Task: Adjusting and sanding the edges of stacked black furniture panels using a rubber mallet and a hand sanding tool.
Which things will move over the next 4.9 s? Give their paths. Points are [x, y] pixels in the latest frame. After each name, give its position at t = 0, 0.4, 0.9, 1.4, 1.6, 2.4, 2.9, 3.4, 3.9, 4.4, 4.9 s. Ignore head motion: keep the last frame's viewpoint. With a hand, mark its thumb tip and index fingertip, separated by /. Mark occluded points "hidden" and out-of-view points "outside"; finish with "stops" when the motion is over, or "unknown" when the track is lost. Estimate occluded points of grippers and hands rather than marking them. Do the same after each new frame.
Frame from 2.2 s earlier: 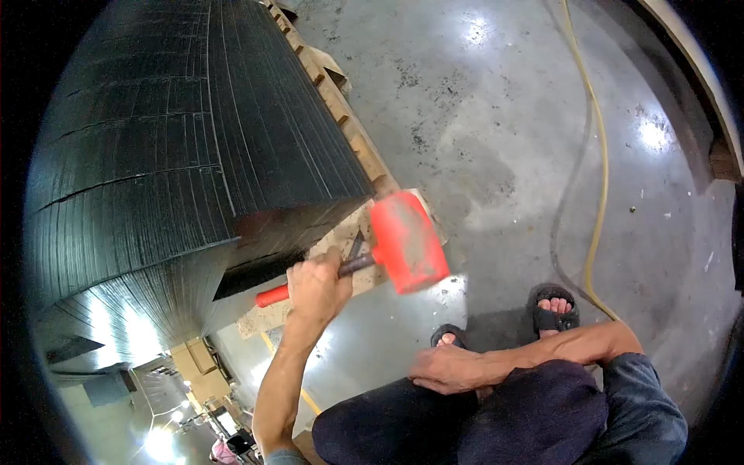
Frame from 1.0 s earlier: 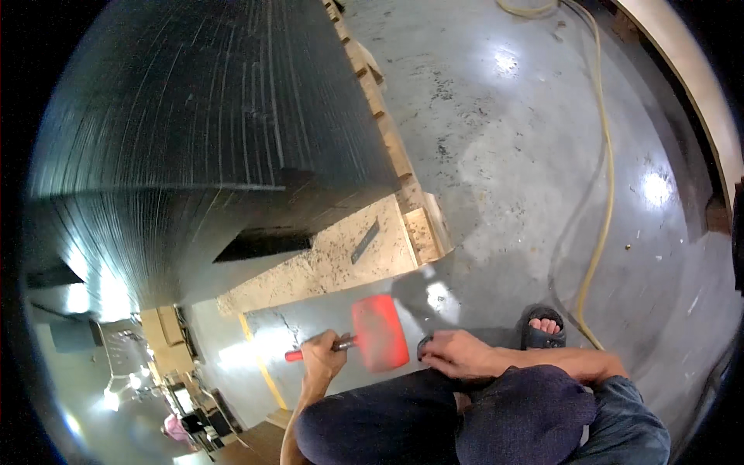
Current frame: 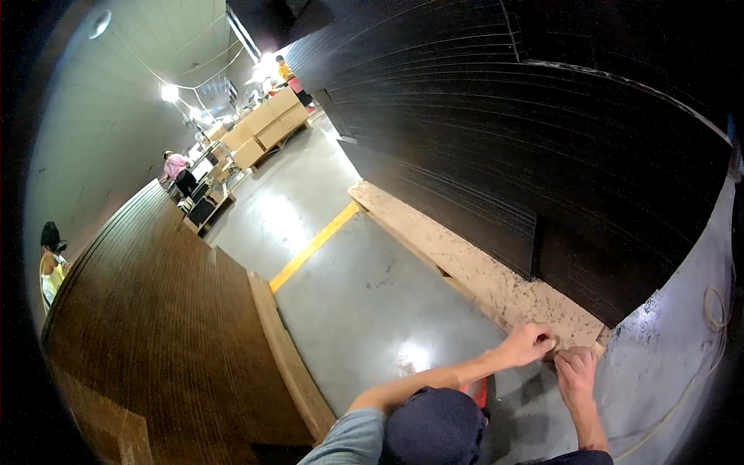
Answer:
thin dark metal scraper blade: [565, 339] [571, 355] [624, 327] [636, 314] [641, 301] [638, 285] [637, 286] [637, 285] [637, 282] [635, 284] [632, 290]
left hand: [552, 339]/[548, 337] [575, 350]/[568, 361] [615, 335]/[612, 338] [630, 313]/[623, 320] [632, 305]/[625, 315] [633, 280]/[628, 295] [635, 279]/[628, 295] [635, 279]/[628, 295] [633, 277]/[630, 291] [630, 279]/[626, 294] [629, 283]/[624, 299]
right hand: [560, 365]/[561, 357] [577, 373]/[581, 355] [649, 351]/[651, 341] [655, 317]/[642, 331] [659, 303]/[648, 318] [670, 273]/[654, 291] [668, 276]/[650, 294] [668, 275]/[653, 296] [669, 273]/[655, 294] [667, 274]/[653, 296] [663, 284]/[648, 303]

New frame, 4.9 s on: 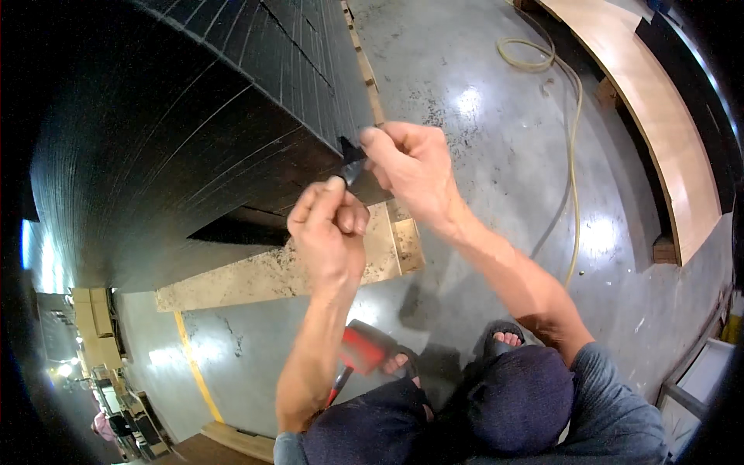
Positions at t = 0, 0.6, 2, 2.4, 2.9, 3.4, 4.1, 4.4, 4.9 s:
thin dark metal scraper blade: [352, 167] [344, 171] [374, 186] [383, 189] [390, 206] [391, 204] [387, 202] [376, 186] [393, 199]
left hand: [328, 178]/[337, 199] [324, 183]/[336, 210] [351, 195]/[355, 213] [366, 195]/[370, 210] [378, 208]/[378, 220] [378, 207]/[379, 219] [376, 210]/[378, 219] [358, 193]/[363, 205] [381, 202]/[382, 218]
right hand: [370, 130]/[378, 167] [365, 131]/[375, 171] [389, 163]/[390, 194] [398, 171]/[400, 197] [405, 193]/[402, 212] [404, 193]/[405, 211] [403, 187]/[403, 208] [397, 166]/[398, 194] [405, 184]/[408, 205]

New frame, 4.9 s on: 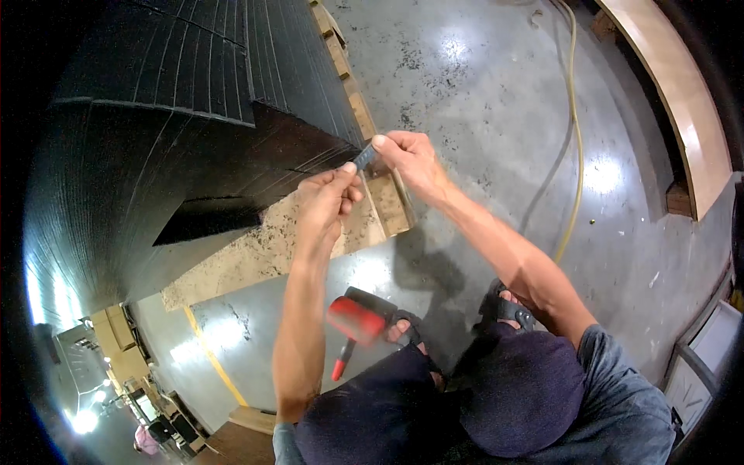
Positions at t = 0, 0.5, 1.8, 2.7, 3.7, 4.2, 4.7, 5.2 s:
thin dark metal scraper blade: [364, 157] [353, 162] [321, 140] [278, 141] [341, 159] [328, 152] [307, 147] [334, 154]
left hand: [350, 162]/[355, 180] [342, 167]/[346, 181] [304, 152]/[314, 168] [257, 159]/[278, 179] [326, 171]/[334, 183] [325, 187]/[350, 199] [303, 177]/[330, 194] [333, 182]/[350, 197]
right hand: [375, 138]/[383, 161] [370, 142]/[373, 162] [345, 108]/[354, 139] [297, 93]/[321, 129] [354, 135]/[367, 159] [325, 107]/[350, 140] [296, 96]/[334, 127] [330, 114]/[360, 145]

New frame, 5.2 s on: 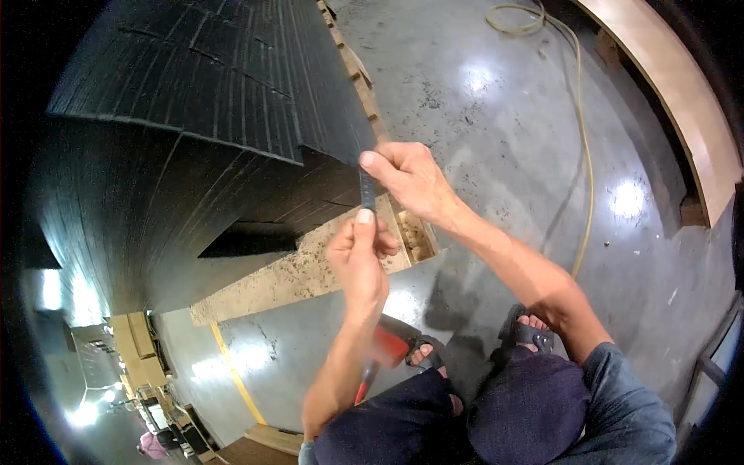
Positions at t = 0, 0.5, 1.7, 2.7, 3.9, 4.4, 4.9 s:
thin dark metal scraper blade: [367, 188] [385, 199] [385, 199] [351, 183] [373, 266] [380, 259] [384, 262]
left hand: [366, 211]/[381, 225] [378, 216]/[392, 230] [370, 203]/[374, 216] [324, 200]/[337, 221] [357, 282]/[372, 294] [363, 279]/[374, 288] [367, 279]/[376, 288]
right hand: [364, 154]/[389, 181] [381, 168]/[397, 191] [404, 183]/[405, 202] [376, 153]/[378, 181] [395, 179]/[401, 163] [338, 161]/[328, 100] [312, 166]/[313, 104]

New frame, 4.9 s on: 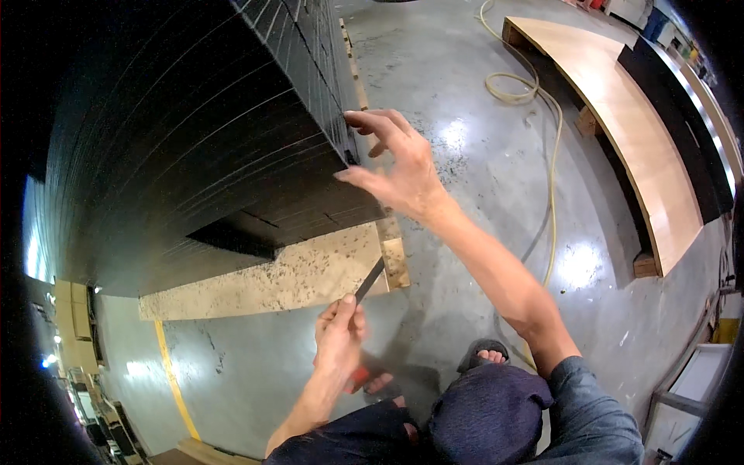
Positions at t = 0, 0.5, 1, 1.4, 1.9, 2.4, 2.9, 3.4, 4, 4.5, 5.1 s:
thin dark metal scraper blade: [369, 281] [361, 274] [345, 192] [348, 171] [358, 185] [352, 178] [352, 182] [345, 169] [338, 172] [351, 175] [369, 201]
left hand: [350, 296]/[357, 306] [343, 289]/[349, 301] [317, 202]/[328, 226] [322, 179]/[335, 200] [332, 192]/[341, 208] [331, 188]/[341, 206] [331, 196]/[343, 213] [325, 177]/[341, 195] [316, 178]/[329, 198] [330, 184]/[341, 203] [350, 207]/[357, 221]
right hand: [342, 171]/[357, 118] [359, 152]/[360, 124] [372, 164]/[371, 190] [374, 135]/[375, 166] [376, 150]/[379, 180] [375, 140]/[379, 172] [374, 148]/[381, 180] [366, 129]/[387, 155] [358, 133]/[369, 169] [377, 145]/[376, 178] [386, 177]/[389, 203]

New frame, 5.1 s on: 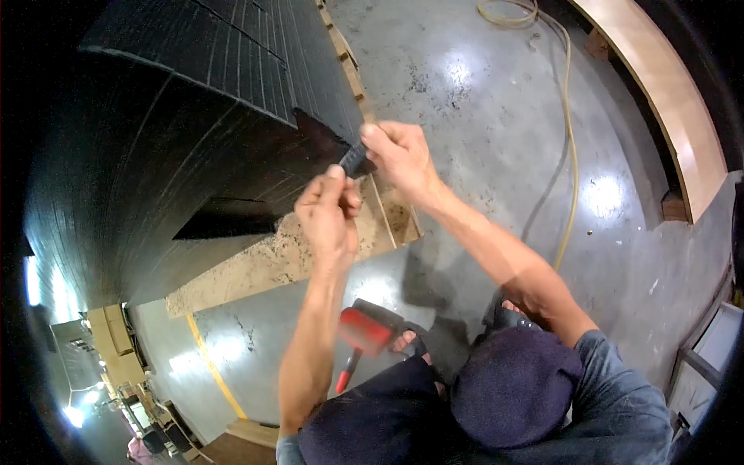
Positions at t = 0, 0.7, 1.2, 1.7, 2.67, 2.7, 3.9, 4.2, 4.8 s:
thin dark metal scraper blade: [352, 158] [380, 179] [378, 179] [372, 173] [366, 166] [365, 163] [381, 171] [382, 173] [308, 128]
left hand: [333, 168]/[343, 183] [364, 188]/[370, 199] [365, 182]/[369, 190] [356, 178]/[362, 187] [356, 176]/[364, 184] [353, 174]/[361, 183] [365, 174]/[371, 183] [368, 177]/[373, 186] [283, 156]/[307, 166]
right hand: [365, 128]/[375, 155] [392, 164]/[396, 188] [392, 160]/[393, 183] [389, 157]/[393, 181] [383, 140]/[388, 162] [380, 136]/[384, 157] [391, 146]/[397, 169] [394, 154]/[397, 174] [334, 82]/[348, 119]

